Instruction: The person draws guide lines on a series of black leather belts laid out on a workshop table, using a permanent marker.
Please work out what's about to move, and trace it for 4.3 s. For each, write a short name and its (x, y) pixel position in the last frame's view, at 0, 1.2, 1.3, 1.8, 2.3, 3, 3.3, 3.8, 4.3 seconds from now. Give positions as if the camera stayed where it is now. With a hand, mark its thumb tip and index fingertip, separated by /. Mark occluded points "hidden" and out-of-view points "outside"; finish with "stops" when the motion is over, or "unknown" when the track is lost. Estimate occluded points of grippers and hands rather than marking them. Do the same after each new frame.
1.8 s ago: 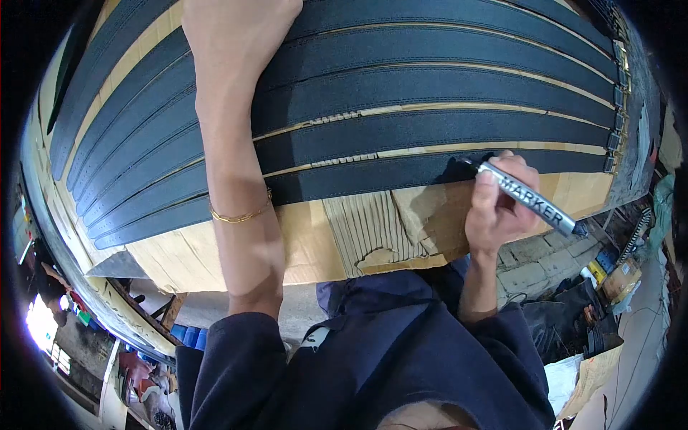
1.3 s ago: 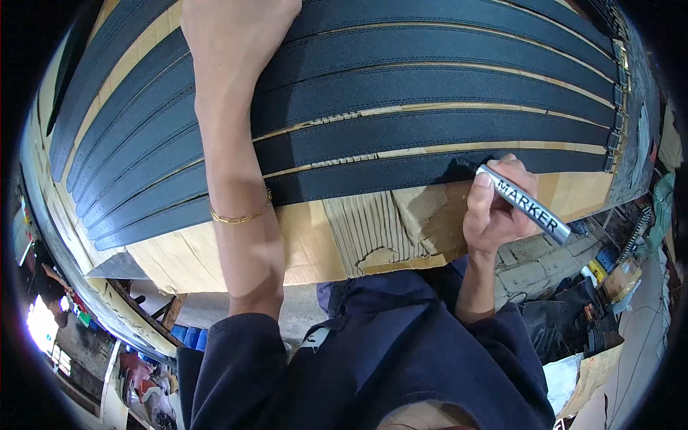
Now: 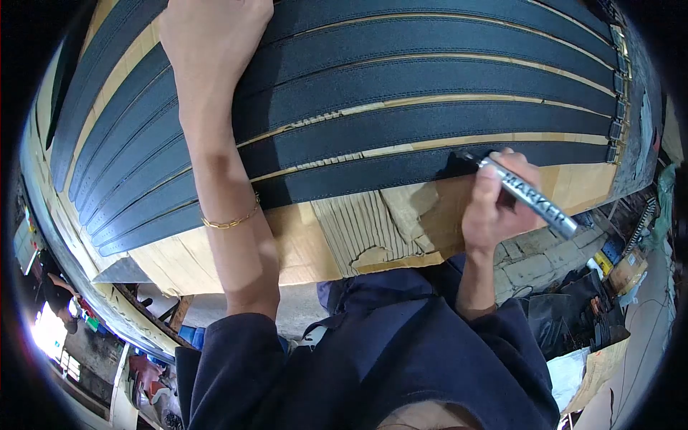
silver permanent marker: (521, 192) (517, 200) (530, 204) (540, 191) (570, 240) (612, 202) stops
left hand: outside outside outside outside (405, 67)/(395, 49) (580, 170)/(592, 161) stops
right hand: (478, 162)/(495, 154) (472, 170)/(493, 159) (487, 172)/(508, 163) (499, 159)/(519, 152) (565, 223)/(573, 215) (610, 173)/(608, 182) (607, 171)/(607, 180) stops

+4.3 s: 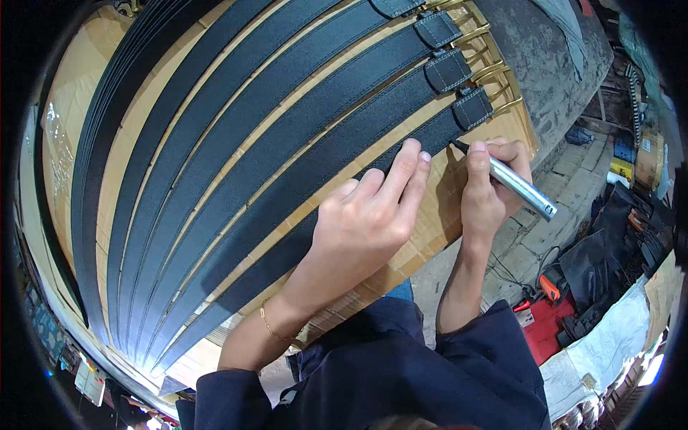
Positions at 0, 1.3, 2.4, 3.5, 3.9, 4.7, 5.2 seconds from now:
silver permanent marker: (507, 178) (501, 184) (498, 185) (495, 187) (494, 192) (487, 194) (482, 198)
left hand: (404, 194)/(416, 161) (402, 194)/(416, 162) (403, 194)/(415, 163) (403, 192)/(410, 168) (402, 192)/(406, 173) (402, 191)/(402, 183) (403, 193)/(403, 183)
right hand: (471, 141)/(482, 157) (465, 145)/(477, 160) (460, 146)/(472, 162) (454, 152)/(467, 165) (453, 155)/(467, 167) (444, 161)/(462, 170) (438, 165)/(458, 176)

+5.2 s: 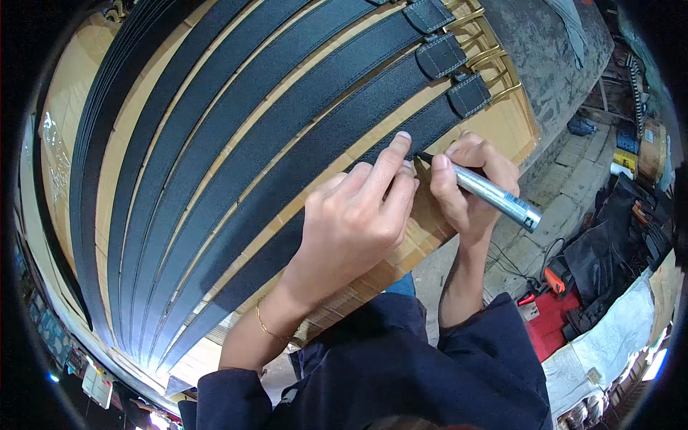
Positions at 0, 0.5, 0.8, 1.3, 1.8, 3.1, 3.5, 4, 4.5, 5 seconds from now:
silver permanent marker: (482, 189) (483, 189) (479, 190) (485, 187) (478, 191) (486, 177) (484, 178) (522, 153) (506, 148) (501, 145)
right hand: (433, 155)/(455, 166) (433, 156)/(457, 171) (431, 158)/(451, 166) (436, 156)/(458, 164) (430, 161)/(450, 169) (432, 149)/(452, 158) (430, 151)/(449, 159) (487, 131)/(500, 115) (468, 123)/(474, 112) (460, 121)/(467, 111)

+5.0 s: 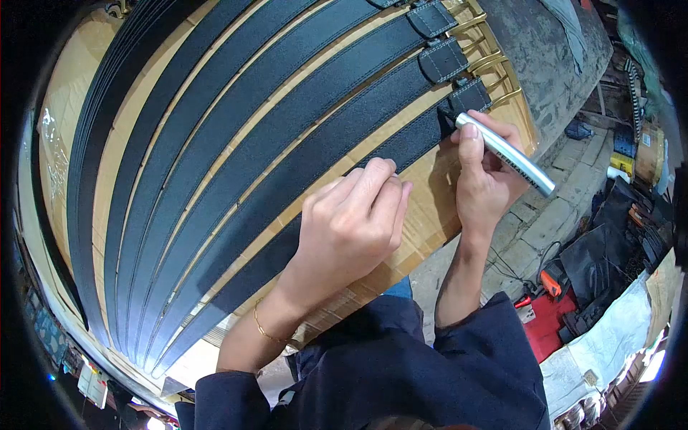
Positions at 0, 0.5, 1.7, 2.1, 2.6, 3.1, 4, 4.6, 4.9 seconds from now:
silver permanent marker: (501, 149) (510, 157) (472, 179) (455, 179) (466, 175) (441, 187) (456, 208) stops
left hand: (397, 189)/(394, 188) (395, 195)/(391, 191) (401, 230)/(388, 186) (395, 230)/(382, 204) (400, 233)/(384, 194) (389, 254)/(354, 220) (381, 257)/(353, 232) stops
right hand: (462, 125)/(468, 115) (478, 134)/(483, 123) (429, 154)/(437, 144) (406, 162)/(417, 148) (416, 156)/(425, 144) (392, 174)/(403, 159) (414, 187)/(426, 177) (424, 185)/(435, 175) (418, 185)/(431, 175)

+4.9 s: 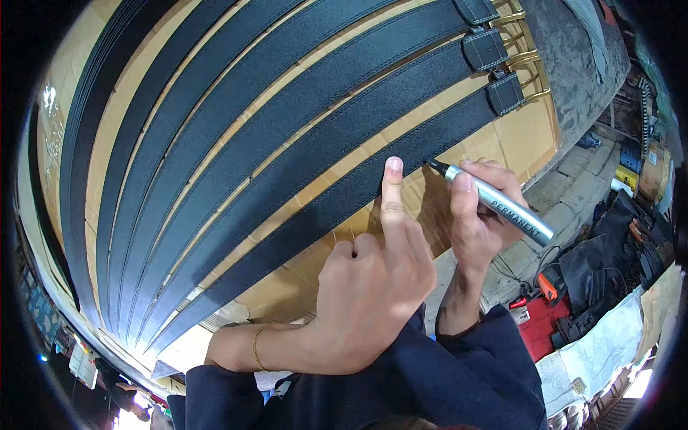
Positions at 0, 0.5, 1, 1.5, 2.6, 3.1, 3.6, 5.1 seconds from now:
silver permanent marker: (492, 200) (504, 195) (503, 196) (510, 192) (528, 177) (506, 166) (505, 171) (455, 229)
left hand: (402, 248)/(377, 219) (396, 252)/(378, 217) (397, 251)/(378, 216) (397, 252)/(377, 215) (428, 243)/(377, 218) (407, 230)/(383, 228) (391, 222)/(376, 221) (389, 261)/(361, 282)
right hand: (452, 173)/(464, 164) (472, 167)/(481, 159) (468, 166)/(477, 157) (479, 162)/(491, 157) (499, 167)/(513, 150) (468, 174)/(498, 154) (461, 179)/(496, 159) (422, 182)/(440, 204)

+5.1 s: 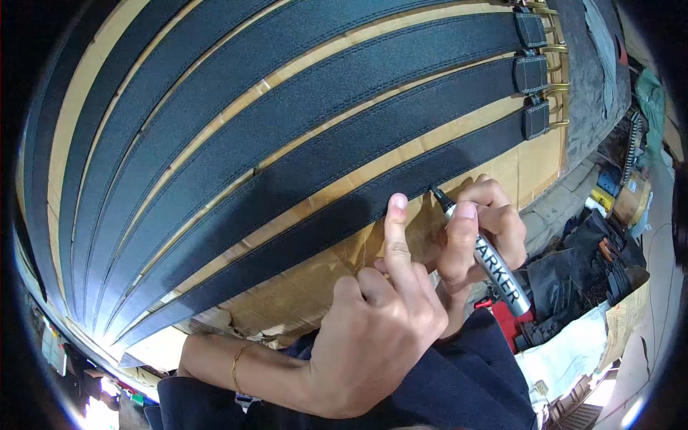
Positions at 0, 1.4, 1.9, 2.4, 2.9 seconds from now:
silver permanent marker: (483, 253) (479, 256) (470, 255) (472, 255) (467, 257)
left hand: (401, 275)/(375, 299) (385, 281)/(369, 296) (388, 283)/(368, 302) (391, 303)/(359, 324) (388, 298)/(359, 317)
right hand: (456, 200)/(467, 223) (456, 213)/(469, 236) (437, 207)/(456, 232) (445, 209)/(461, 233) (437, 207)/(453, 233)

